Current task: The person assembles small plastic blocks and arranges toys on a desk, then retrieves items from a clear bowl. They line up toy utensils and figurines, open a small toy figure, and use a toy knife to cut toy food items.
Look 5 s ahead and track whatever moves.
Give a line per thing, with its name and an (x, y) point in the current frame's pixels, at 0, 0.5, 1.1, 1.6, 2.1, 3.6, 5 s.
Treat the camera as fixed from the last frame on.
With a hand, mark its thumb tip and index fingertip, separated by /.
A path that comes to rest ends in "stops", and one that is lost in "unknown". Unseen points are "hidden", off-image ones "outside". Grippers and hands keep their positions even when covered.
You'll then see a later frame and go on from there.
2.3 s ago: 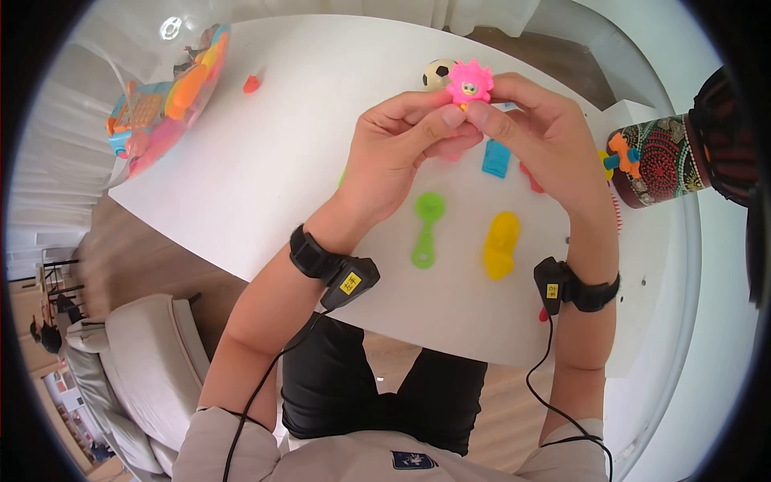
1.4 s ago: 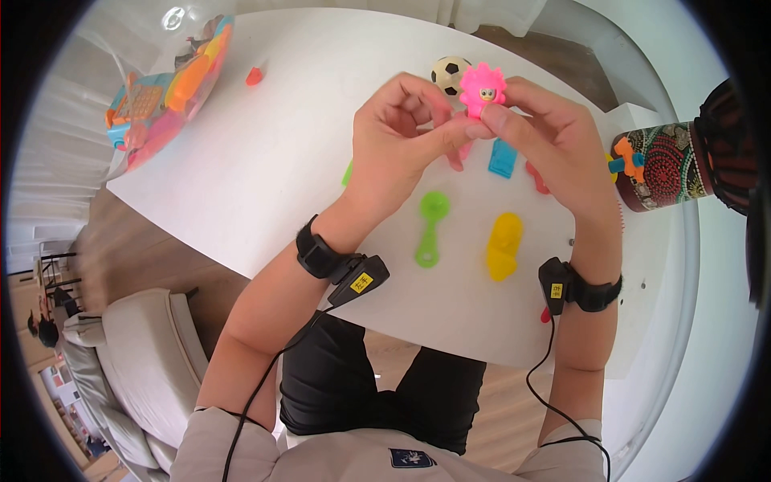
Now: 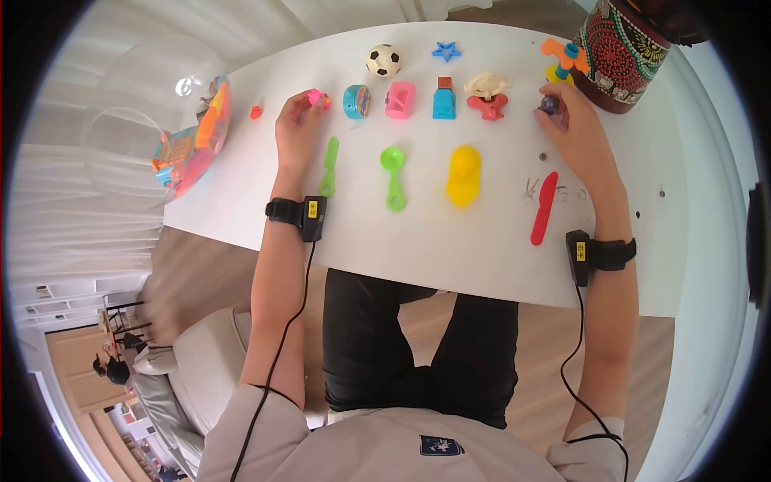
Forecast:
left hand: (319, 99)/(316, 94) (333, 108)/(319, 92) (336, 110)/(327, 99) (338, 113)/(327, 100) (338, 114)/(324, 97) (334, 207)/(330, 183) (335, 206)/(325, 187)
right hand: (541, 116)/(545, 93) (543, 110)/(560, 84) (534, 121)/(544, 97) (533, 122)/(542, 94) (532, 124)/(542, 91) (533, 220)/(541, 200) (534, 225)/(548, 216)

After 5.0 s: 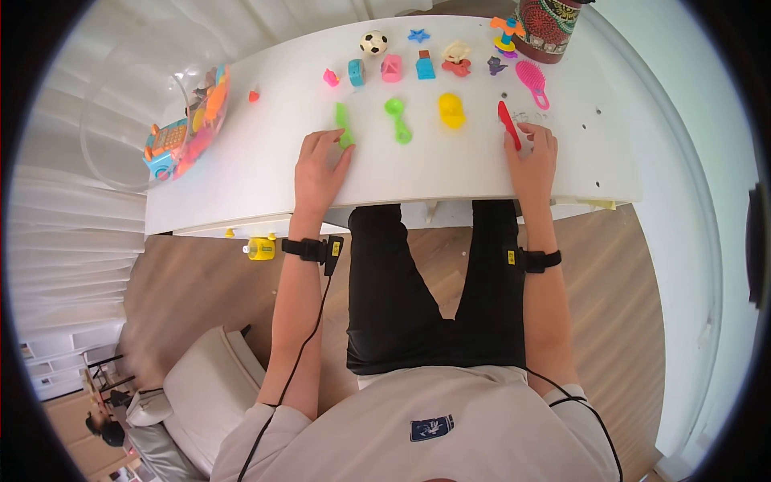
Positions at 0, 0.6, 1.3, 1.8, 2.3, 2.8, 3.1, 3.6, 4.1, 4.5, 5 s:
green toy knife: (343, 125) (347, 115) (353, 121) (377, 118) stops
left hand: (349, 150)/(341, 132) (397, 157)/(401, 130) (374, 160)/(365, 132) (395, 141)/(386, 117) (369, 47)/(374, 29) (371, 50)/(382, 23) (368, 46)/(379, 21) (360, 49)/(361, 21) (367, 40)/(367, 21) (365, 43)/(360, 20) (395, 42)/(409, 26)
right hand: (512, 138)/(520, 127) (500, 141)/(505, 131) (502, 142)/(507, 131) (502, 145)/(506, 133) (505, 143)/(509, 133) (506, 143)/(510, 134) (506, 144)/(510, 135) (507, 144)/(511, 136) (506, 145)/(510, 137) (506, 144)/(508, 137) (520, 84)/(534, 66)

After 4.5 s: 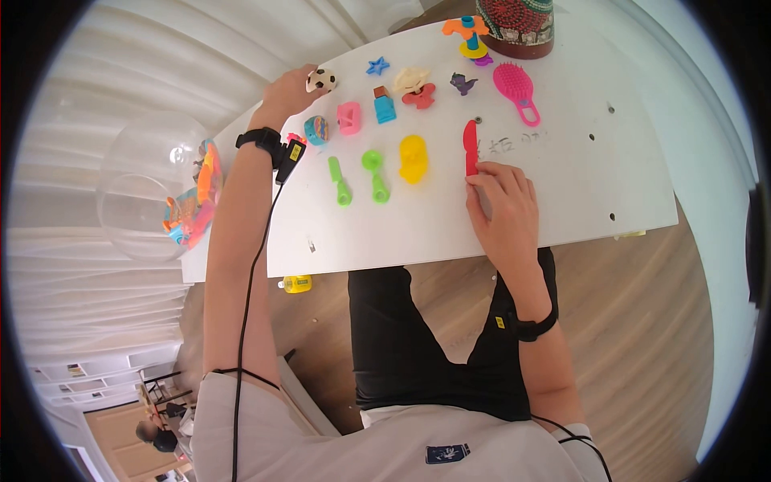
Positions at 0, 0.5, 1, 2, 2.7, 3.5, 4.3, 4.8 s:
colorful stacking toy: (470, 36) (470, 36) (445, 35) (415, 39) stops
pink hairbrush: (516, 90) (516, 90) (516, 90) (538, 87) (601, 67) stops
small red toy strawberry: (241, 164) (241, 164) (241, 164) (241, 164) (241, 164) hidden (150, 197) hidden
left hand: (325, 91)/(316, 65) (313, 109)/(320, 86) (314, 162)/(313, 144) (306, 153)/(303, 141) (261, 146)/(254, 139) (248, 157)/(236, 154) (156, 190)/(135, 194) (192, 197)/(195, 189)
right hand: (475, 191)/(476, 182) (477, 111)/(491, 78) (447, 33)/(434, 11) (542, 112)/(557, 106) (600, 81)/(614, 83) stops

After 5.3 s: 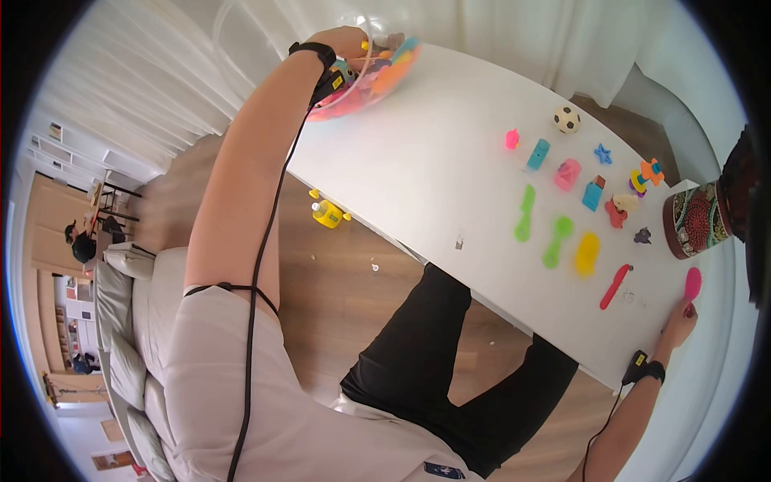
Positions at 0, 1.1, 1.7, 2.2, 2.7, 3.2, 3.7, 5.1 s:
large clear bowl: (319, 58) (329, 75) (311, 71) (312, 83) (330, 74) (337, 68) (335, 70) (329, 83)
blue toy phone handset: hidden (414, 70) (414, 70) (413, 58) (415, 46) (370, 38) hidden hidden
left hand: (370, 67)/(369, 51) (395, 96)/(389, 103) (388, 111)/(390, 105) (412, 84)/(403, 72) (406, 50)/(407, 39) (360, 37)/(371, 23) (358, 59)/(355, 52) (400, 99)/(395, 86)
right hand: (687, 295)/(690, 304) (695, 290)/(700, 291) (372, 132)/(359, 116) (411, 120)/(407, 116) (419, 124)/(410, 118) (427, 122)/(418, 116) (428, 118)/(420, 115) (419, 136)/(408, 129)

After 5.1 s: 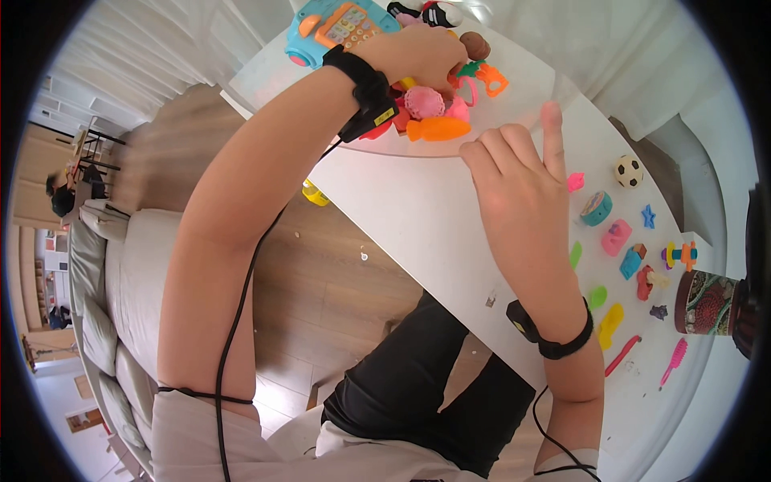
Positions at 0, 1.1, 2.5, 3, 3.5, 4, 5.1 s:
small teal-green toy: (467, 70) (467, 70) (475, 61) (483, 61) (482, 61) (493, 65) (477, 53)
left hand: (447, 89)/(443, 69) (463, 68)/(454, 56) (456, 73)/(480, 48) (474, 81)/(495, 53) (483, 77)/(492, 53) (482, 80)/(483, 54) (476, 62)/(485, 53)

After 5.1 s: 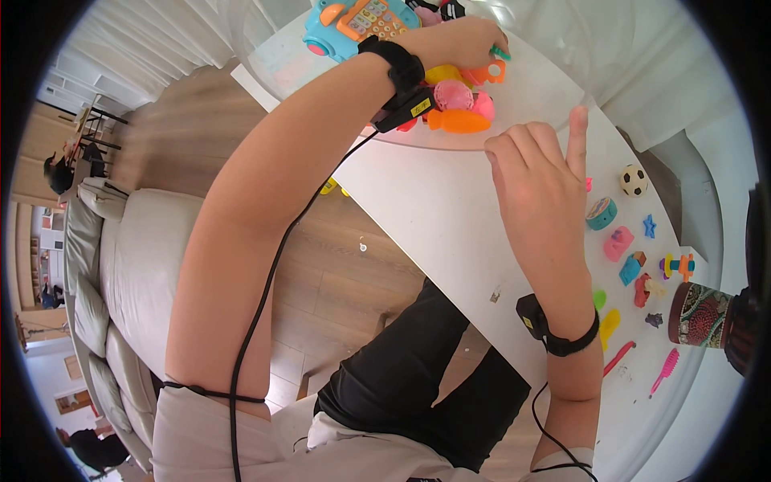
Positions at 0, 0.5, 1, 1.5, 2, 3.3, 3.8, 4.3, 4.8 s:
small teal-green toy: (500, 53) (463, 69) hidden hidden hidden hidden (470, 42) (462, 55) (477, 78)
left hand: (494, 62)/(503, 54) (448, 81)/(456, 63) (447, 62)/(451, 46) (425, 70)/(427, 49) outside (470, 58)/(473, 43) (436, 67)/(439, 61) (463, 63)/(467, 55) (526, 96)/(508, 105)
right hand: (508, 163)/(501, 152) (508, 162)/(502, 151) (504, 183)/(502, 154) (496, 194)/(496, 160) (486, 202)/(487, 166) (484, 203)/(484, 168) (488, 196)/(488, 162) (488, 197)/(489, 167) (506, 178)/(510, 155)

